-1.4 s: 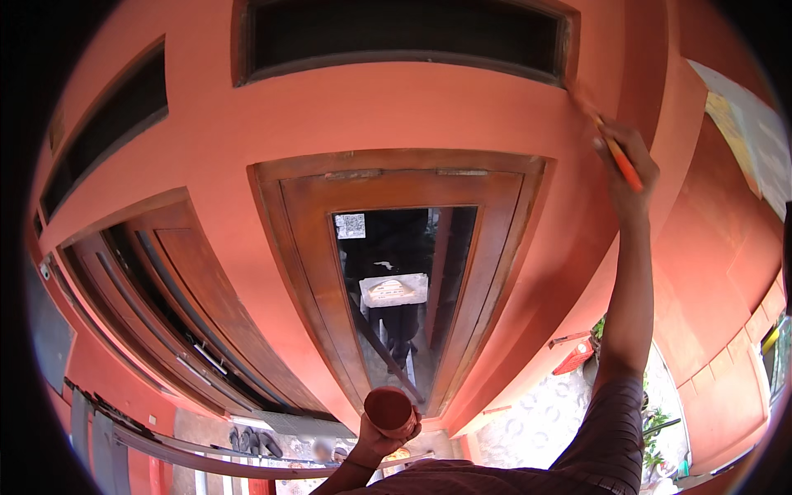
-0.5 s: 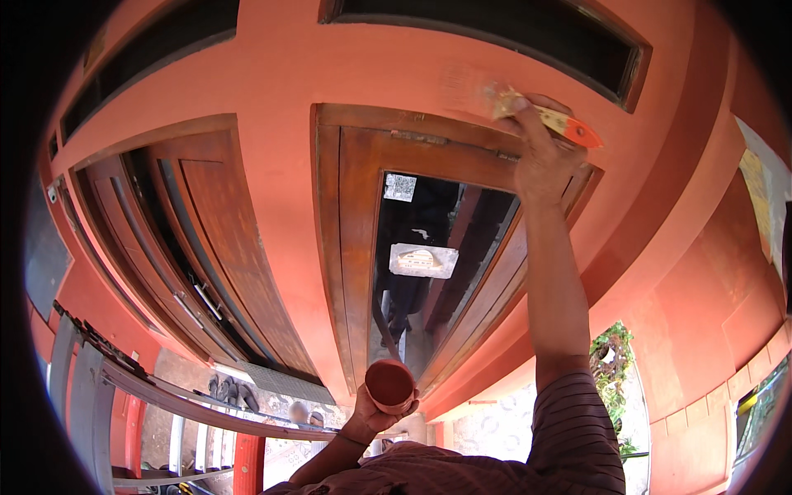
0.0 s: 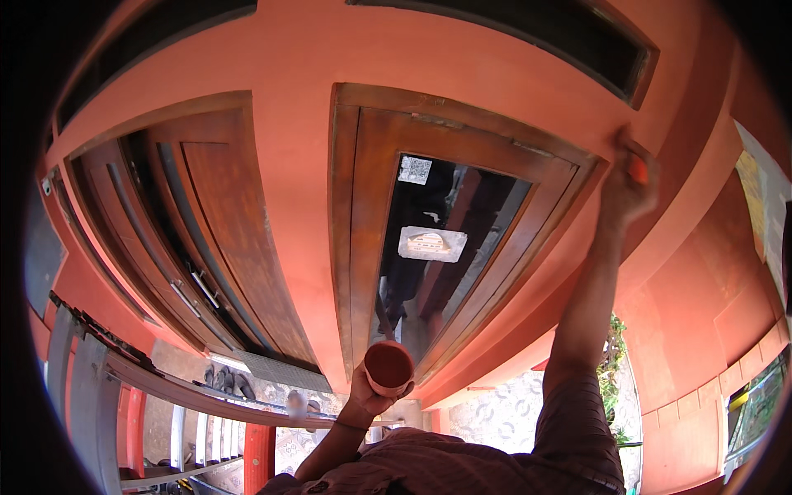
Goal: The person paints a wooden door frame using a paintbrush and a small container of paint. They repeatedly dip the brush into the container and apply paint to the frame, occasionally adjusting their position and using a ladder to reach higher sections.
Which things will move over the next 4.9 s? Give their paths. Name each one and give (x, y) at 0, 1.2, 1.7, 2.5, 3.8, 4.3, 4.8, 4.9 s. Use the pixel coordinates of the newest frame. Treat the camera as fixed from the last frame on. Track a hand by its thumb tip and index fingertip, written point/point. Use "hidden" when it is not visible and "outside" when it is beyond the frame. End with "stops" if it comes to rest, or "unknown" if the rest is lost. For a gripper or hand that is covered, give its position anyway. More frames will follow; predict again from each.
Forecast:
orange-handled paintbrush: (631, 155) (564, 139) (528, 63) (614, 124) (628, 175) (482, 114) (338, 78) (374, 44)
small red paint cup: (389, 369) (376, 359) (378, 360) (362, 364) (366, 365) (397, 370) (386, 375) (385, 373)
left hand: (372, 354)/(393, 350) (358, 348)/(379, 340) (358, 346)/(377, 339) (351, 351)/(378, 350) (358, 350)/(385, 351) (373, 355)/(397, 352) (359, 360)/(380, 351) (360, 359)/(378, 349)
right hand: (615, 145)/(619, 140) (561, 138)/(566, 134) (520, 63)/(522, 54) (616, 118)/(618, 115) (618, 169)/(624, 166) (465, 115)/(465, 104) (325, 79)/(324, 72) (361, 38)/(362, 33)

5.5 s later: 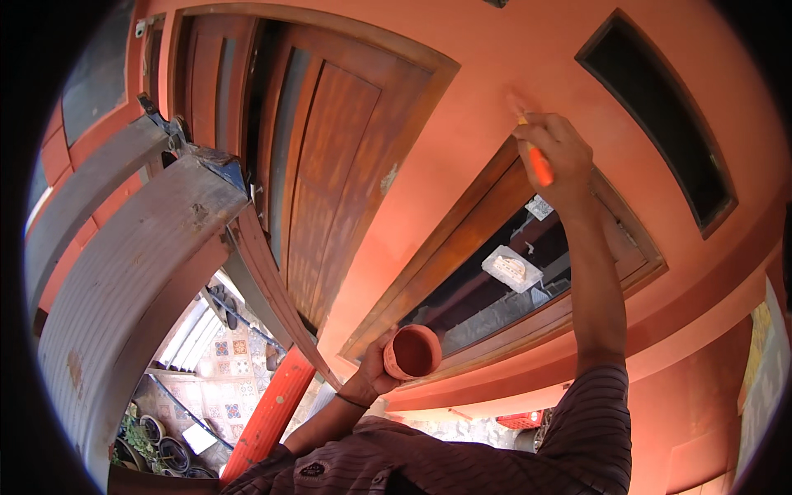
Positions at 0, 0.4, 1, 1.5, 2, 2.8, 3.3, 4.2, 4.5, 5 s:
orange-handled paintbrush: (526, 134) (616, 127) (556, 132) (607, 141) (570, 98) (476, 159) (487, 168) (442, 161) (410, 200) (431, 152)
small red paint cup: (412, 353) (410, 353) (402, 347) (405, 355) (406, 355) (403, 354) (395, 348) stops
left hand: (393, 328)/(413, 329) (390, 328)/(411, 329) (383, 321)/(406, 323) (385, 329)/(408, 333) (387, 330)/(410, 333) (382, 329)/(406, 332) (371, 324)/(396, 326) stops
right hand: (530, 134)/(524, 125) (608, 111)/(610, 110) (554, 131)/(550, 123) (605, 134)/(607, 135) (565, 106)/(567, 96) (470, 171)/(468, 169) (474, 170)/(475, 166) (431, 169)/(433, 172) (406, 214)/(405, 213) (425, 148)/(427, 147)

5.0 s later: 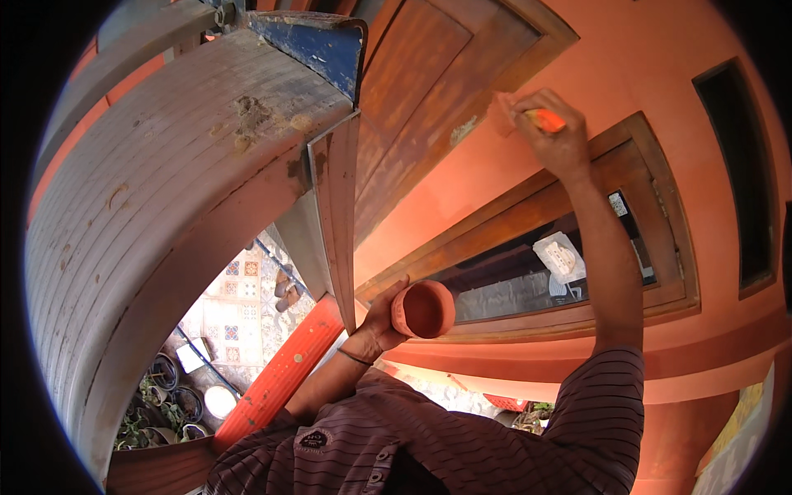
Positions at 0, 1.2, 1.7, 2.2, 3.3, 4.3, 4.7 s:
orange-handled paintbrush: (525, 116) (519, 131) (555, 115) (424, 198) (497, 199) (467, 207) (534, 174)
small red paint cup: (423, 309) (424, 311) (422, 314) (418, 329) stops
left hand: (402, 275)/(429, 286) (404, 277)/(429, 287) (402, 279)/(429, 290) (398, 289)/(424, 306) (402, 290)/(426, 306) (397, 293)/(419, 310) (396, 292)/(419, 307)
right hand: (519, 111)/(522, 110) (523, 122)/(518, 112) (558, 112)/(553, 104) (411, 204)/(411, 201) (499, 193)/(502, 191) (464, 202)/(466, 203) (527, 167)/(533, 169)

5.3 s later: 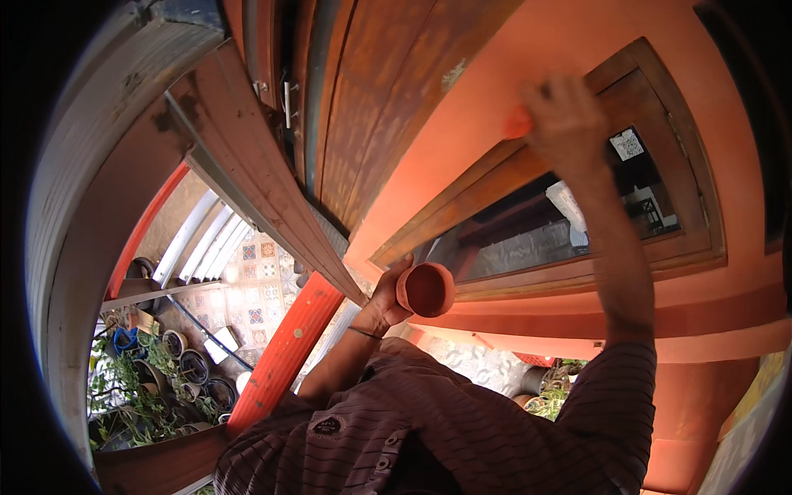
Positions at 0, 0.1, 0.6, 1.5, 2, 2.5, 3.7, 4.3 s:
orange-handled paintbrush: (532, 105) (490, 139) (590, 77) (608, 58) (459, 297) (479, 308) (573, 286) (559, 283)
small red paint cup: (424, 291) (428, 295) (417, 291) (412, 288) (394, 308) (416, 298) (481, 263) (479, 263)
left hand: (408, 254)/(433, 267) (410, 257)/(434, 269) (399, 255)/(427, 270) (397, 258)/(428, 271) (389, 269)/(425, 289) (413, 256)/(451, 281) (462, 223)/(488, 237) (454, 222)/(482, 236)
right hand: (534, 105)/(536, 100) (479, 140)/(479, 135) (569, 75)/(573, 67) (595, 68)/(597, 58) (469, 292)/(468, 292) (488, 311)/(488, 308) (580, 304)/(596, 292) (600, 293)/(582, 292)

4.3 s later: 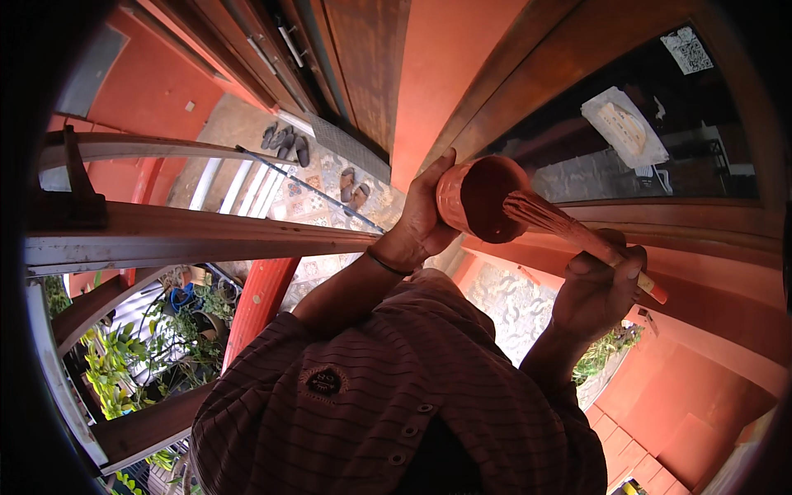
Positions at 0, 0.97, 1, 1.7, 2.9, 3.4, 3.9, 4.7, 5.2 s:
orange-handled paintbrush: (582, 238) (553, 262) (551, 262) (542, 256) (538, 251) (584, 247) (575, 253) (550, 259) (534, 238)
small red paint cup: (484, 198) (485, 220) (485, 220) hidden (486, 218) (477, 209) (476, 210) (465, 202) (446, 193)
right hand: (638, 263)/(615, 254) (546, 275)/(567, 252) (545, 274)/(564, 251) (528, 260)/(546, 238) (522, 253)/(538, 235) (603, 261)/(616, 244) (593, 270)/(602, 249) (555, 279)/(565, 264) (549, 259)/(550, 242)

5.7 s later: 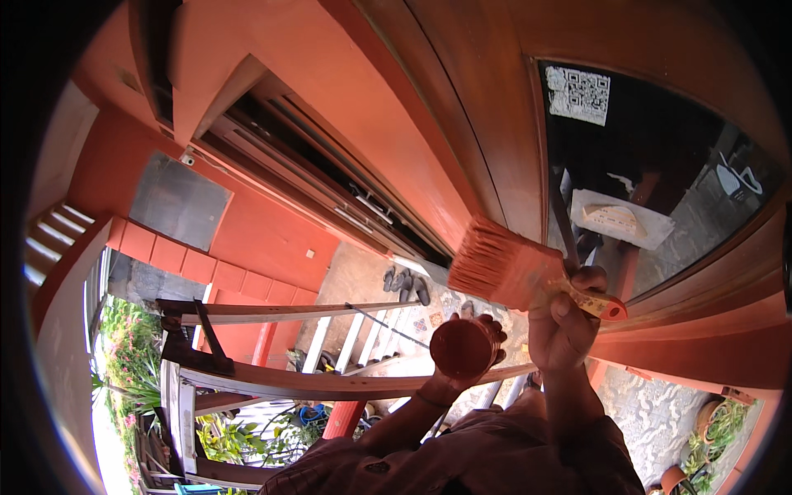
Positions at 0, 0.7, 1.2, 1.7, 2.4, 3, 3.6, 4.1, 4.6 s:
orange-handled paintbrush: (542, 280) (432, 100) (415, 66) (415, 81) (449, 135) (473, 175) (487, 209) (498, 234) (506, 249)
small red paint cup: (464, 348) (445, 373) (447, 369) (446, 368) (445, 368) (440, 372) stops
left hand: (447, 316)/(484, 316) (435, 338)/(470, 341) (436, 334)/(471, 337) (433, 333)/(469, 334) (431, 333)/(467, 336) (429, 335)/(468, 336) (426, 335)/(464, 338) stops
right hand: (556, 308)/(577, 280) (450, 128)/(480, 94) (423, 80)/(449, 58) (422, 88)/(444, 72) (460, 144)/(477, 130) (484, 183)/(498, 171) (496, 214)/(507, 203) (504, 236)/(514, 226) (507, 249)/(516, 242)

